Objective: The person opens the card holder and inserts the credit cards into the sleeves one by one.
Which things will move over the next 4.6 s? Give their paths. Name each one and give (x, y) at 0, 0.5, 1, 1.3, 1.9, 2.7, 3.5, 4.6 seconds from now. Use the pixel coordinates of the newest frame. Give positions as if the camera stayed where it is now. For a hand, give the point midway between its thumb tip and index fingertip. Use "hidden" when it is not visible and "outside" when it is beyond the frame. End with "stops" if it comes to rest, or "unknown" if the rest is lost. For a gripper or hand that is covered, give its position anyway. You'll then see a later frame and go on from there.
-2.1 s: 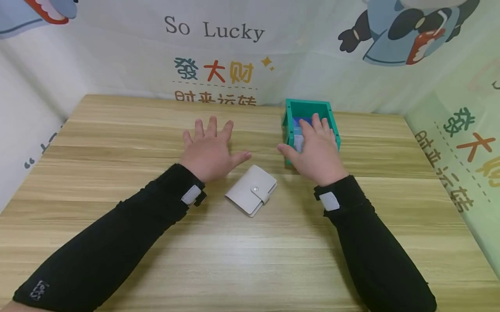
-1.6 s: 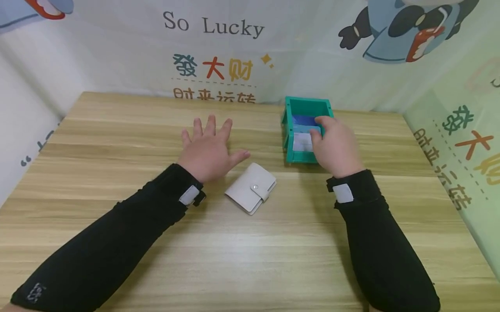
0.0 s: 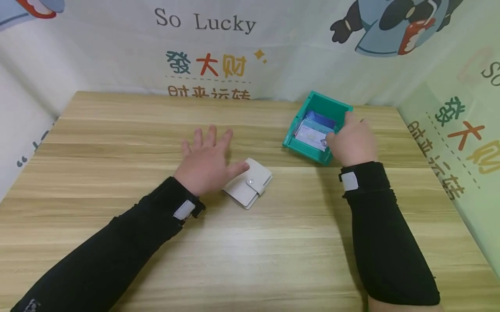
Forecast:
left hand: (236, 148) (246, 179) (247, 182) (248, 183) (249, 187) (250, 184) (247, 188) (239, 169)
right hand: (326, 125) (285, 129) (256, 159) (251, 172) (251, 179) (250, 175) (262, 172) (266, 180)

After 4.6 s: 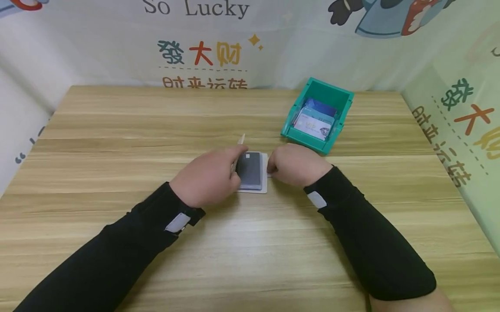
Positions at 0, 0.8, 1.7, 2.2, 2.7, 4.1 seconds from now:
cream card holder with clear sleeves: (248, 172) (243, 172) (242, 171) (241, 171) (239, 171) (235, 169)
left hand: (235, 161) (236, 171) (252, 175) (247, 172) (237, 166) (251, 178)

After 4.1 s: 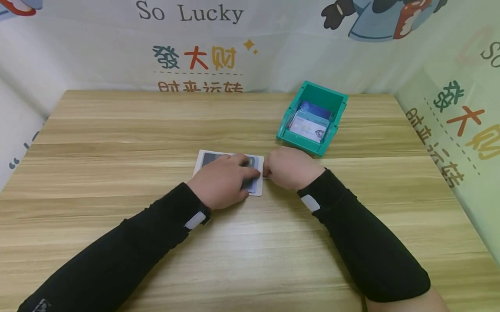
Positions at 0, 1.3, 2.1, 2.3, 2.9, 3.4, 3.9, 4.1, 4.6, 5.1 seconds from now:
white patterned credit card: (308, 129) (308, 129) (308, 129) (308, 129) (308, 129) (308, 129) (298, 125) stops
left hand: (247, 181) (239, 172) (215, 165) (217, 170) (221, 175) stops
right hand: (259, 173) (259, 172) (262, 170) (263, 171) (296, 126) (303, 128) (300, 123) (300, 126) (299, 125) (297, 122)

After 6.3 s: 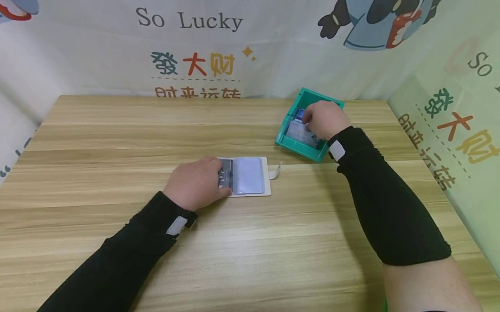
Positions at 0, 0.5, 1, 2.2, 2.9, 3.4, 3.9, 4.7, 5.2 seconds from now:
white patterned credit card: (303, 133) (305, 131) (307, 121) (239, 151) (228, 166) (227, 173) (229, 175) (229, 173) (235, 174)
left hand: (221, 180) (221, 180) (222, 177) (228, 149) (220, 158) (220, 164) (222, 166) (223, 165) (226, 166)
right hand: (296, 126) (300, 123) (301, 116) (242, 147) (250, 169) (250, 179) stops

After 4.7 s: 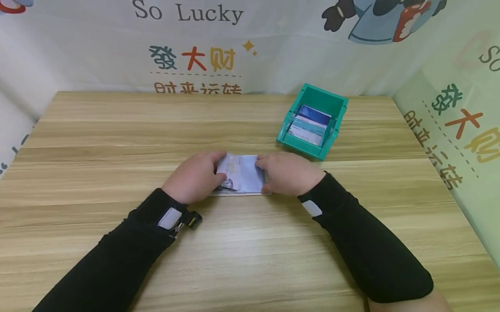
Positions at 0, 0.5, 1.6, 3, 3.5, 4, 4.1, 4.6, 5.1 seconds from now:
white patterned credit card: (229, 172) (235, 172) (248, 173) stops
left hand: (223, 163) (226, 164) (238, 167) (227, 173) stops
right hand: (252, 178) (252, 178) (253, 176) (250, 172) (250, 172) (249, 171) stops

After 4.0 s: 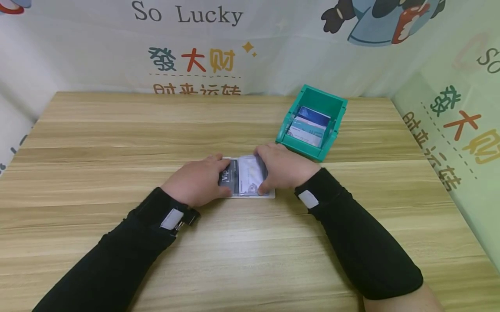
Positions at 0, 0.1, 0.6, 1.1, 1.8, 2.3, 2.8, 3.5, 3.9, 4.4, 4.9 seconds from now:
white patterned credit card: (250, 175) (250, 175) (249, 175) (249, 175) (249, 179) (253, 174) (248, 178) (238, 178) (230, 176) stops
left hand: (227, 175) (227, 175) (227, 175) (227, 175) (228, 176) (229, 176) (226, 173) (217, 165) (210, 156) (217, 167) (218, 170)
right hand: (249, 173) (249, 173) (248, 171) (247, 170) (251, 170) (247, 153) (237, 156) (225, 161) (223, 167) (230, 173) (285, 132)

